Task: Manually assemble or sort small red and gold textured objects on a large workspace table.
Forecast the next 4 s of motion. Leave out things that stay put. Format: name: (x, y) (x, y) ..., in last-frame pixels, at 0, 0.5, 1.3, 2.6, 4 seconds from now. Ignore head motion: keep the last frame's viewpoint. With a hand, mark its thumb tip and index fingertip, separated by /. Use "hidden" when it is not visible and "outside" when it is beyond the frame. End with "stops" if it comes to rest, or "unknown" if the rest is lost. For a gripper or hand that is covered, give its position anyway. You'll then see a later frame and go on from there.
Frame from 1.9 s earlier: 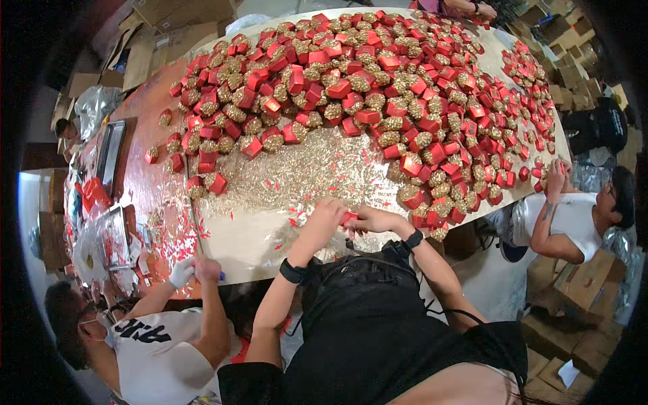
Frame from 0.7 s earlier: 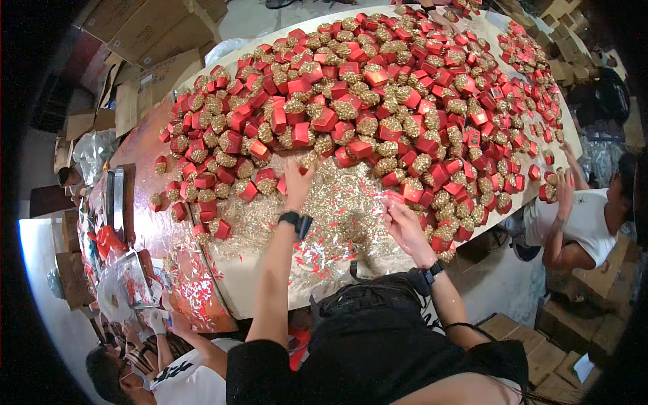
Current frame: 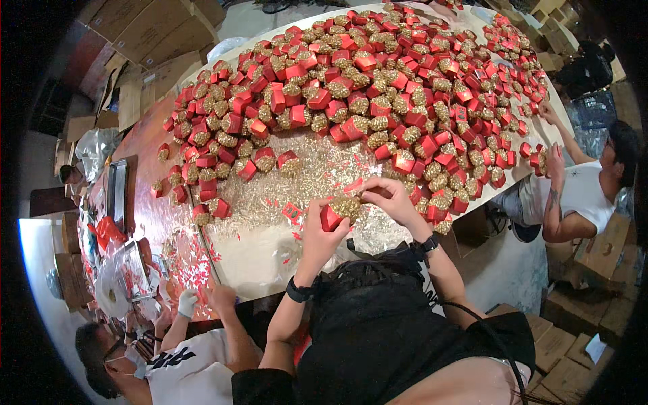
gold pineapple ornament in red pot: (340, 212) (350, 224) (396, 166) hidden hidden
gold pineapple ornament in red pot: (289, 163) (289, 163) (289, 163) (289, 163) (331, 202)
small red and green tag: (353, 186) (368, 196) hidden hidden hidden
small red and green tag: (292, 212) (292, 212) hidden (339, 182) (354, 189)
left hand: (345, 218)/(328, 203) (356, 226)/(341, 208) (316, 208)/(300, 189) (337, 177)/(335, 182) (333, 192)/(318, 198)
right hand: (364, 195)/(359, 190) (375, 204)/(370, 201) (431, 170)/(430, 164) (352, 191)/(350, 201) (358, 194)/(355, 189)

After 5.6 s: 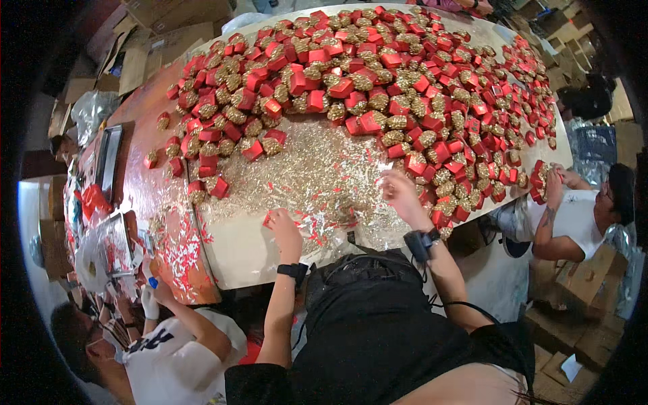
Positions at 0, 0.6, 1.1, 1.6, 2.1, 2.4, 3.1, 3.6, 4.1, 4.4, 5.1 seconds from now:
gold pineapple ornament in red pot: hidden hidden (368, 121) (341, 170) (319, 200) (354, 213) (365, 233) (356, 238) (436, 177) hidden hidden
small red and green tag: (269, 219) (370, 191) (414, 166) (425, 177) (425, 181) (416, 204) hidden hidden hidden hidden hidden
small red and green tag: hidden (269, 221) (269, 221) (269, 221) (269, 221) (269, 221) (269, 221) (269, 221) (267, 227) (324, 212) hidden
left hand: (289, 225)/(282, 213) (360, 161)/(362, 158) (369, 133)/(364, 108) (345, 172)/(333, 163) (324, 207)/(308, 195) (358, 223)/(352, 199) (365, 249)/(364, 223) (358, 252)/(356, 224) (273, 232)/(257, 232) (329, 221)/(316, 208) (290, 161)/(257, 122)
right hand: (389, 178)/(382, 174) (372, 193)/(363, 191) (394, 179)/(395, 179) (408, 182)/(411, 183) (402, 193)/(402, 183) (401, 204)/(398, 189) (393, 223)/(387, 218) (384, 231)/(377, 230) (429, 188)/(433, 183) (350, 201)/(341, 214) (266, 237)/(259, 240)

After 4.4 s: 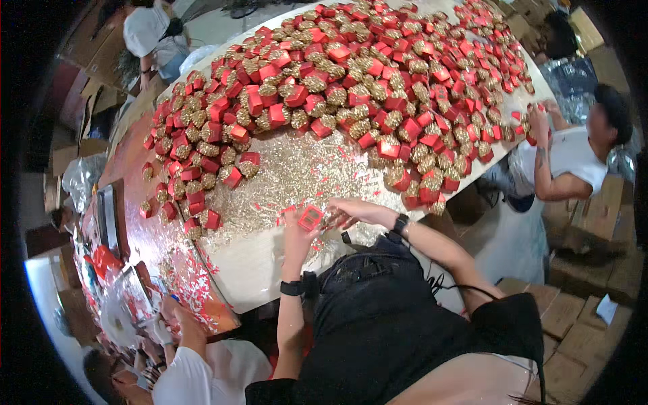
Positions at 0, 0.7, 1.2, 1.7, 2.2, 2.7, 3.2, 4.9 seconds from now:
left hand: (317, 224)/(302, 214) (242, 180)/(207, 155) (306, 134)/(258, 73) unknown
right hand: (331, 200)/(327, 214) (258, 254)/(254, 257) (284, 260)/(281, 261) (353, 152)/(351, 150) (341, 173)/(334, 175) (426, 133)/(420, 135) (380, 162)/(374, 155) (563, 363)/(552, 356)

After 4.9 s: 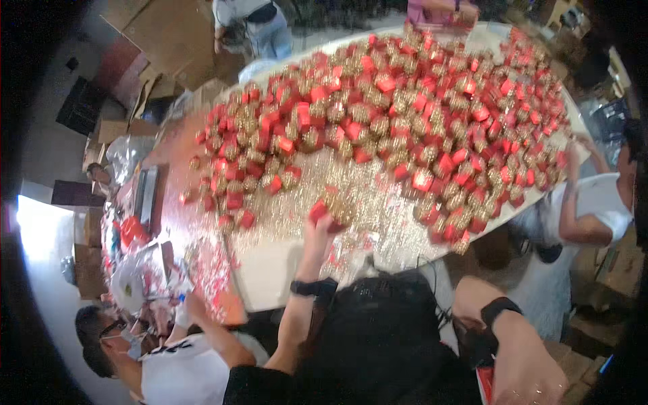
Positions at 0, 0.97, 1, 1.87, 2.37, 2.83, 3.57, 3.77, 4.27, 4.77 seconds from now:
gold pineapple ornament in red pot: (330, 214) (338, 252) (338, 252) hidden hidden hidden hidden hidden hidden hidden
gold pineapple ornament in red pot: hidden (312, 210) (312, 210) (339, 200) (282, 270) (301, 243) (326, 227) (324, 227) (322, 224) (324, 222)
small red and green tag: (314, 227) (314, 227) (314, 227) (314, 227) (306, 229) (328, 217) hidden hidden hidden hidden
left hand: (326, 217)/(322, 201) (351, 262)/(324, 245) (351, 263)/(324, 246) (350, 206)/(337, 192) (266, 266)/(282, 260) (282, 237)/(302, 228) (306, 219)/(328, 214) (303, 219)/(319, 213) (301, 217)/(314, 215) (301, 215)/(320, 210)
right hand: outside (371, 238)/(365, 232) (371, 238)/(364, 234) (394, 202)/(394, 196) (314, 234)/(306, 229) (350, 223)/(346, 219) (349, 215)/(345, 210) (343, 218)/(339, 213) (350, 204)/(342, 202) (343, 211)/(339, 204)

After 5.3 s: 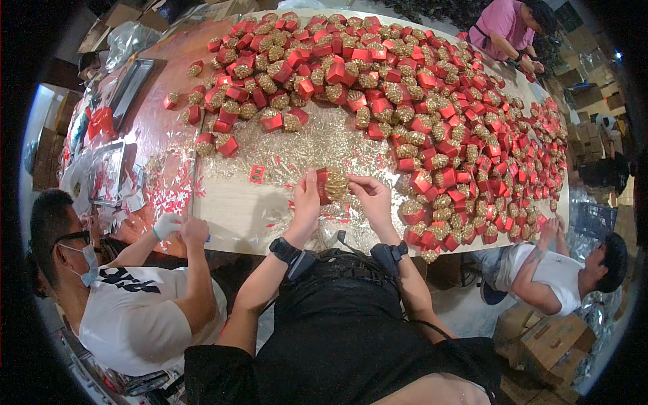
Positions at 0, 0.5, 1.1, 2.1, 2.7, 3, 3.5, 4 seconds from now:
gold pineapple ornament in red pot: (332, 185) (338, 187) (413, 163) hidden hidden hidden hidden hidden
gold pineapple ornament in red pot: (295, 119) (295, 119) (295, 119) (295, 119) (295, 119) (295, 119) (292, 123) (320, 179)
small red and green tag: (257, 174) (257, 174) (257, 174) (326, 186) (347, 170) hidden hidden hidden
left hand: (309, 171)/(321, 172) (339, 179)/(330, 177) (323, 177)/(312, 165) (331, 192)/(332, 180) (343, 167)/(350, 171) (348, 139)/(345, 148) (309, 130)/(301, 119) (324, 175)/(329, 169)
right hand: (352, 185)/(351, 179) (363, 186)/(361, 182) (434, 174)/(431, 169) (332, 199)/(324, 174) (349, 179)/(343, 168) (360, 171)/(358, 167) (388, 157)/(389, 154) (368, 171)/(368, 164)

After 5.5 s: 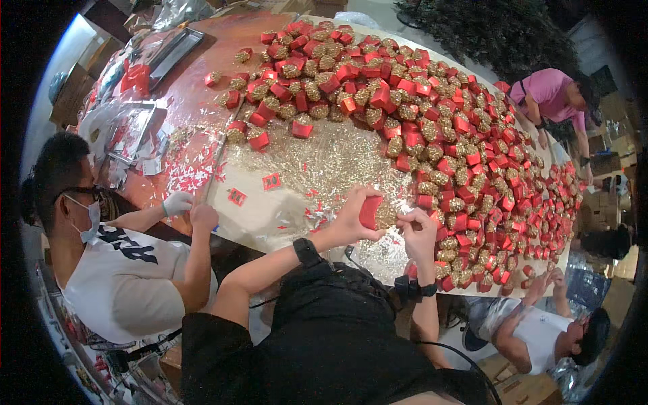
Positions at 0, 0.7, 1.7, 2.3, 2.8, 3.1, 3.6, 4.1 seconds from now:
gold pineapple ornament in red pot: (378, 214) (524, 223) hidden hidden hidden hidden hidden hidden
gold pineapple ornament in red pot: hidden hidden hidden hidden hidden hidden (386, 143) (343, 180)
small red and green tag: (271, 182) hidden (357, 222) (339, 237) (341, 238) (374, 229) (440, 217) (419, 187)
left hand: (384, 231)/(381, 193) (296, 189)/(285, 170) (354, 229)/(362, 205) (331, 231)/(333, 214) (332, 242)/(338, 228) (360, 201)/(357, 172) (392, 152)/(390, 137) (343, 183)/(346, 168)
right hand: (402, 221)/(399, 217) (516, 238)/(527, 237) (367, 206)/(358, 205) (354, 237)/(353, 224) (349, 251)/(345, 244) (382, 233)/(372, 232) (417, 229)/(416, 220) (402, 201)/(403, 193)

